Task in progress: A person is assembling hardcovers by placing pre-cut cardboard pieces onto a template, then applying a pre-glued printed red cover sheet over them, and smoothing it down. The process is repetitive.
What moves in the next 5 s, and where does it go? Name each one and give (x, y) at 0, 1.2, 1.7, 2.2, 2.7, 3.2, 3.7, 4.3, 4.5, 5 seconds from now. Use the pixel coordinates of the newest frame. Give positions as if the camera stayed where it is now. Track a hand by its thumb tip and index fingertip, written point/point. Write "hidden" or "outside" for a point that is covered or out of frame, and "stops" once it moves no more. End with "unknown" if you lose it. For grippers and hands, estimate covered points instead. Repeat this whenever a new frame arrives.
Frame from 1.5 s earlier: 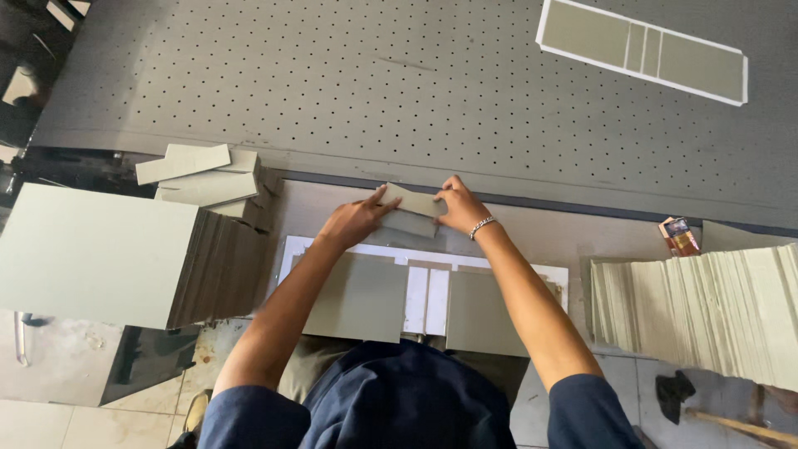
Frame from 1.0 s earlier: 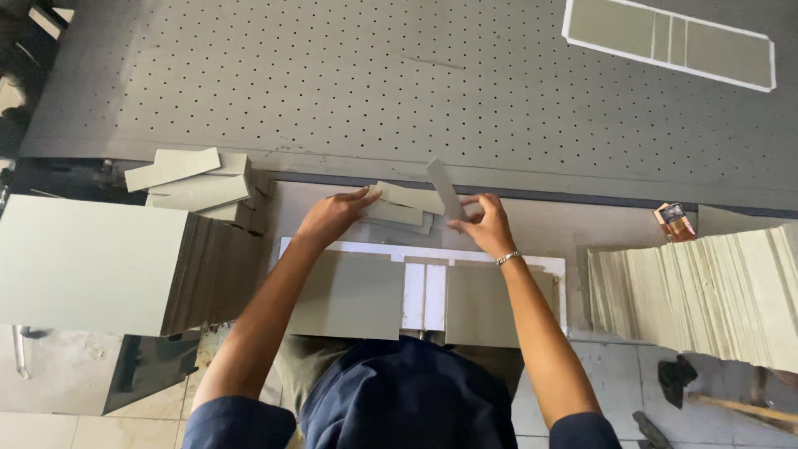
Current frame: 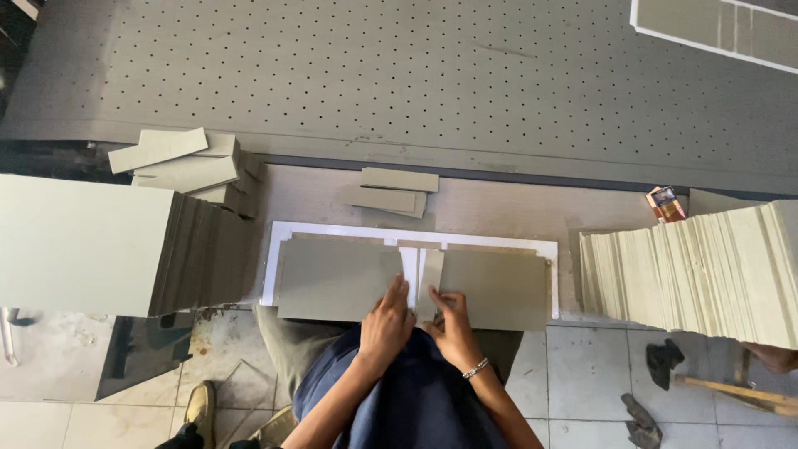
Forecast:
left hand: (412, 314)/(408, 282) (408, 303)/(406, 274) (409, 304)/(408, 264) (412, 294)/(402, 262) (366, 273)/(331, 242) (358, 277)/(339, 251) (373, 283)/(355, 258) (372, 280)/(353, 254) (369, 280)/(351, 257) (364, 272)/(351, 255)
right hand: (426, 325)/(432, 288) (420, 298)/(432, 255) (417, 300)/(430, 256) (419, 286)/(434, 254) (475, 282)/(518, 250) (474, 281)/(505, 253) (458, 286)/(473, 268) stops

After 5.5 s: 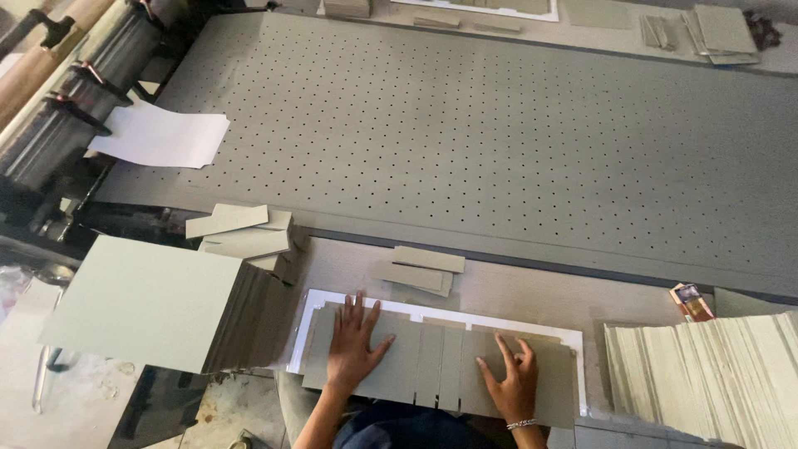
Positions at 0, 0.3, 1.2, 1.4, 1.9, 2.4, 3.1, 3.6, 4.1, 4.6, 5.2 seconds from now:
red cover sheet with white back: (160, 136) (160, 136) (160, 136) (160, 136) (160, 136) (259, 170) (578, 224) (468, 351) (464, 362) (459, 358) (454, 357)
left hand: (392, 338)/(378, 301) (391, 336)/(378, 300) (392, 333)/(375, 297) (385, 332)/(366, 297) (382, 338)/(366, 301) (372, 327)/(359, 292) (385, 249)/(380, 237) (307, 311)/(304, 304) (312, 318)/(319, 313) (309, 317)/(318, 311) (314, 326)/(326, 307)
right hand: (479, 362)/(497, 336) (480, 361)/(498, 337) (435, 257)/(438, 245) (350, 220)/(349, 203) (303, 209)/(298, 168) (379, 202)/(363, 194) (758, 184)/(769, 185) (595, 351)/(587, 333) (580, 372)/(578, 351) stops

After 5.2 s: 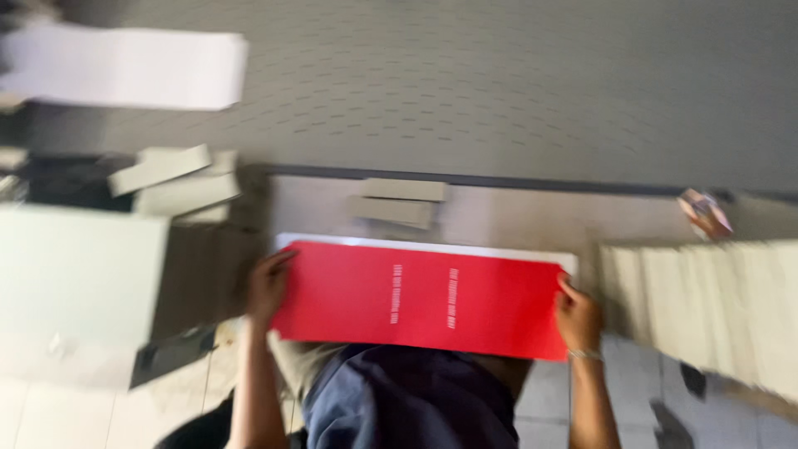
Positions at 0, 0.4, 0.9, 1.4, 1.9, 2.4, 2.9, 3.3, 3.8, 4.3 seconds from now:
red cover sheet with white back: (421, 298) (408, 302) (404, 302) (405, 301) (406, 292) (418, 290) (410, 296) (413, 299) (416, 298) (422, 244)
left hand: (284, 272)/(295, 251) (291, 270)/(299, 252) (291, 270)/(301, 254) (290, 266)/(301, 251) (296, 281)/(296, 250) (362, 257)/(324, 253) (333, 262)/(309, 236) (334, 261)/(309, 236) (408, 335)/(425, 327) (284, 249)/(281, 236)
right hand: (560, 296)/(560, 278) (566, 296)/(565, 280) (569, 295)/(570, 282) (567, 294)/(569, 280) (363, 297)/(372, 254) (510, 269)/(538, 243) (501, 270)/(530, 247) (469, 277)/(494, 254) (446, 331)/(426, 312) (580, 266)/(587, 262)

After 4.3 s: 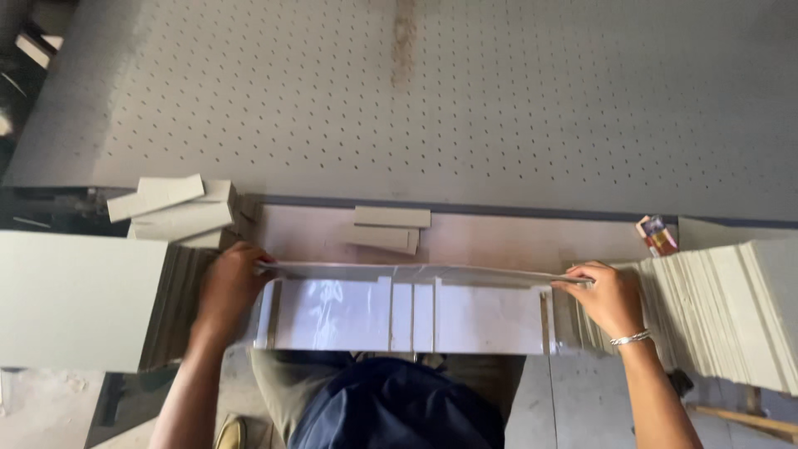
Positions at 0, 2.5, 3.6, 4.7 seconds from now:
narrow grey cardboard strip: (425, 272) (633, 152) (633, 152) hidden
narrow grey cardboard strip: (403, 272) (615, 153) (615, 153) hidden
large grey cardboard panel: (330, 271) (576, 164) stops
large grey cardboard panel: (496, 276) (687, 152) (687, 152) hidden
red cover sheet with white back: (415, 267) (613, 158) stops
large grey cardboard panel: hidden outside (503, 333) (494, 317)
large grey cardboard panel: (75, 299) (75, 299) (75, 299) (81, 284)
left hand: (276, 276)/(273, 263) (372, 312)/(369, 302) (340, 333)/(343, 322) (132, 385)/(62, 320)
right hand: (559, 285)/(564, 281) outside (506, 358)/(479, 336) (482, 364)/(462, 328)

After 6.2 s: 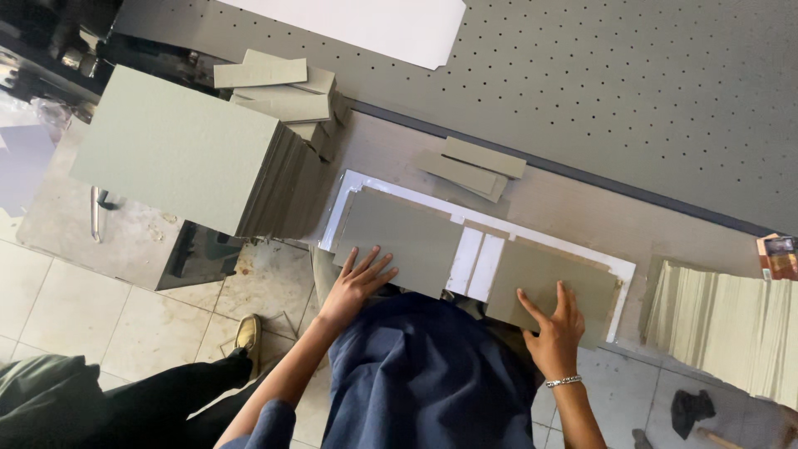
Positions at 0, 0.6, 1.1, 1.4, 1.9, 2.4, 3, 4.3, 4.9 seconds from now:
narrow grey cardboard strip: (484, 157) (484, 157) (480, 157) (522, 154) (490, 275) (491, 270) (495, 266) hidden hidden
narrow grey cardboard strip: (458, 173) (458, 173) (455, 173) (458, 151) (465, 265) (466, 264) (469, 260) hidden hidden
left hand: (373, 282)/(396, 269) (430, 208)/(437, 185) (417, 170)/(427, 157) (424, 187)/(427, 163) (454, 305)/(461, 266) (457, 289)/(465, 261) (465, 287)/(477, 248) (425, 210)/(409, 171) (409, 197)/(404, 169)
right hand: (527, 332)/(520, 294) (508, 220)/(512, 205) (503, 180)/(500, 159) (523, 193)/(534, 165) (473, 307)/(492, 280) (473, 294)/(491, 270) (475, 279)/(497, 243) (377, 88)/(374, 51) (409, 71)/(391, 50)

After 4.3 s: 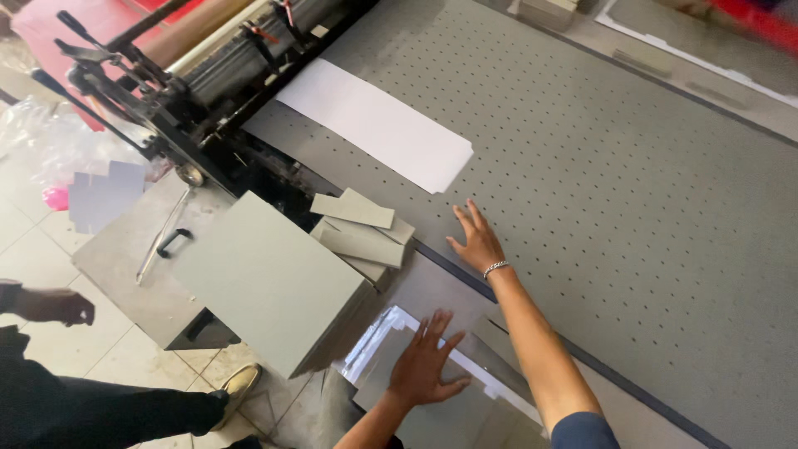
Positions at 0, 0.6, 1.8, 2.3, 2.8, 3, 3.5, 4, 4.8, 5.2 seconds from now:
red cover sheet with white back: (374, 125) (409, 174) outside outside outside outside outside outside outside outside
left hand: (471, 379)/(464, 334) (458, 360)/(460, 331) (400, 324)/(392, 304) (357, 318)/(372, 308) (366, 328)/(390, 316) (368, 332)/(395, 323) (368, 337)/(384, 325) (385, 342)/(405, 330) (392, 345)/(404, 334) (391, 354)/(409, 330)
right hand: (449, 238)/(455, 207) (486, 241)/(477, 224) outside outside outside outside outside outside outside (499, 433)/(529, 406)

